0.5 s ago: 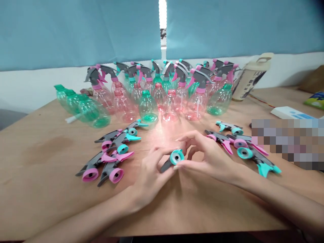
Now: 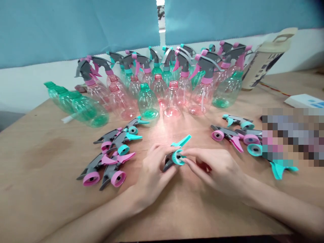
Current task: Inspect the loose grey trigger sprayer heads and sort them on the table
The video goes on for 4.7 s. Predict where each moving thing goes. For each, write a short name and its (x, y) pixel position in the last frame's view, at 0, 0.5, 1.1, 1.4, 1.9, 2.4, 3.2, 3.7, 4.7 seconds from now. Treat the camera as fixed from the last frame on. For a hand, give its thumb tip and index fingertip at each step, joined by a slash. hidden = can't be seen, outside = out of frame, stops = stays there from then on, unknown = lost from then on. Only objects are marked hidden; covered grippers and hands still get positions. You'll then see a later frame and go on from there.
grey sprayer head with teal collar: (176, 156) (175, 153) (183, 162) (186, 164) (186, 164) (188, 163) (185, 160) (184, 161) (182, 161)
left hand: (177, 163)/(181, 153) (174, 161)/(181, 150) (182, 168)/(191, 147) (183, 172)/(192, 149) (182, 171)/(194, 151) (186, 175)/(198, 158) (183, 171)/(193, 162) (182, 168)/(191, 161) (182, 168)/(189, 151)
right hand: (189, 162)/(181, 157) (183, 173)/(178, 157) (180, 183)/(185, 179) (181, 187)/(188, 184) (184, 181)/(186, 178) (183, 186)/(180, 168) (193, 169)/(189, 172) (199, 163)/(196, 173) (192, 168)/(188, 167)

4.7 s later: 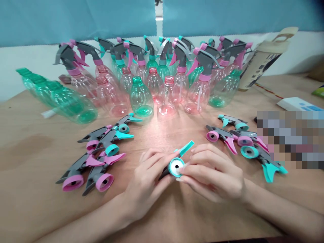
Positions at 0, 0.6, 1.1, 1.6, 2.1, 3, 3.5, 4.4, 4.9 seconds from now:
grey sprayer head with teal collar: (175, 165) (173, 165) (173, 167) (173, 167) (169, 164) (167, 162) (171, 164) (173, 178) (177, 187)
left hand: (174, 172)/(183, 155) (174, 171)/(181, 154) (173, 173)/(180, 156) (175, 174)/(180, 158) (170, 169)/(177, 156) (169, 169)/(178, 149) (170, 170)/(181, 152) (181, 180)/(181, 155) (186, 193)/(176, 155)
right hand: (185, 174)/(181, 173) (188, 172)/(184, 175) (187, 170)/(181, 172) (189, 170)/(182, 167) (187, 164)/(179, 165) (177, 167)/(171, 167) (188, 166)/(184, 169) (189, 178)/(184, 171) (181, 190)/(177, 179)

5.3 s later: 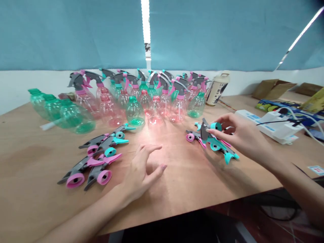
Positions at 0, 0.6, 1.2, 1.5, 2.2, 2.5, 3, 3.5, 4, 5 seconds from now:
grey sprayer head with teal collar: (209, 130) (189, 115) (202, 156) (196, 146) (195, 141) stops
grey sprayer head with pink collar: (99, 172) (99, 172) (99, 172) (99, 172) (101, 176) (122, 180) (141, 181) (141, 181) (141, 181) (159, 159)
grey sprayer head with teal collar: (107, 146) (107, 146) (107, 146) (107, 146) (107, 146) (107, 146) (112, 151) (125, 158) (124, 164) (126, 159)
grey sprayer head with teal collar: (119, 131) (119, 131) (119, 131) (119, 131) (119, 131) (119, 131) (119, 134) (130, 140) stops
grey sprayer head with pink collar: (77, 172) (77, 172) (77, 172) (77, 172) (77, 172) (77, 172) (89, 166) (99, 160) (101, 160) (106, 161)
grey sprayer head with pink collar: (93, 144) (93, 144) (93, 144) (93, 144) (93, 144) (93, 144) (93, 144) (100, 143) (110, 140) (110, 140)
left hand: (162, 163)/(162, 149) (163, 156)/(166, 149) (164, 158)/(167, 152) (165, 161)/(168, 156) (100, 186)/(108, 176) (125, 189)/(129, 185) (102, 160)/(107, 150) (100, 154)/(108, 147) (124, 160)/(128, 150) (163, 161)/(164, 152)
right hand: (208, 131)/(215, 125) (190, 115)/(194, 110) (205, 161)/(202, 159) (195, 150)/(193, 143) (169, 164)/(165, 164) (154, 165)/(150, 166) (116, 159)/(114, 141) (114, 172)/(114, 154) (131, 148)/(129, 130) (168, 159)/(167, 157)

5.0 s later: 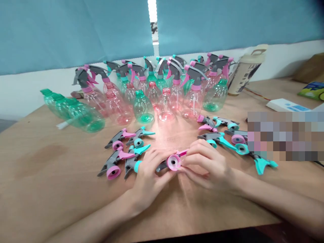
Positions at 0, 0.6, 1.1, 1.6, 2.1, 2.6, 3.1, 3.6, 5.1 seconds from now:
grey sprayer head with pink collar: (171, 163) (169, 163) (173, 163) (174, 163) (175, 165) (176, 165) (176, 164) (178, 168) (177, 164)
left hand: (177, 168)/(178, 157) (171, 165)/(175, 157) (177, 170)/(181, 154) (177, 169)/(184, 151) (178, 171)/(185, 157) (179, 174)/(182, 169) (181, 176)/(186, 162) (184, 178)/(187, 175) (181, 174)/(183, 156)
right hand: (183, 167)/(183, 166) (182, 168)/(174, 162) (181, 169)/(175, 166) (178, 171)/(176, 172) (181, 172)/(178, 176) (186, 178)/(178, 177) (185, 167)/(178, 170) (187, 166)/(182, 170) (186, 168)/(181, 172)

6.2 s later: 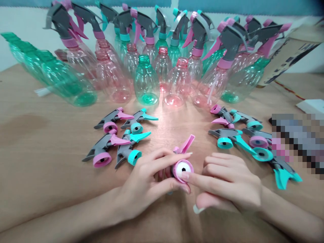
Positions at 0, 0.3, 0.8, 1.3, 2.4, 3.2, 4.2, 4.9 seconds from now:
grey sprayer head with pink collar: (182, 167) (181, 168) (181, 169) (182, 169) (186, 173) (181, 168) (189, 171) (223, 110)
left hand: (187, 182)/(194, 157) (186, 184)/(196, 159) (189, 183)/(196, 162) (187, 184)/(194, 163) (192, 194)/(195, 175) (192, 194)/(194, 168) (200, 195)/(203, 173) (252, 137)/(261, 131)
right hand: (196, 210)/(182, 176) (195, 175)/(187, 174) (197, 179)/(186, 173) (191, 179)/(186, 180) (194, 183)/(198, 186) (199, 181)/(190, 178) (209, 207)/(202, 199) outside/(283, 234)

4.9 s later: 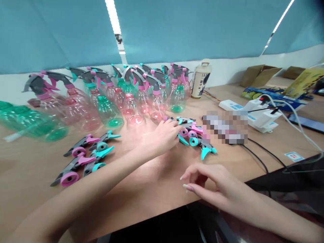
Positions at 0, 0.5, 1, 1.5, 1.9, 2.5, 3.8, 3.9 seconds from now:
grey sprayer head with teal collar: (95, 164) (93, 171) (91, 178) (101, 191) (124, 169) (119, 164) (115, 158) (116, 159)
grey sprayer head with pink collar: (70, 171) (70, 171) (70, 176) (66, 179) stops
left hand: (180, 135)/(186, 130) (123, 157)/(128, 150) (54, 195)/(72, 185) (102, 201)/(104, 183) (125, 174)/(128, 164) (124, 167)/(126, 160) (121, 162)/(124, 162) (121, 162)/(124, 164)
right hand: (187, 188)/(184, 185) (149, 191)/(149, 191) (83, 194)/(95, 172) (95, 206)/(106, 185) (118, 169)/(121, 169) (126, 162)/(130, 168) (115, 163)/(116, 161) (115, 165)/(117, 160)

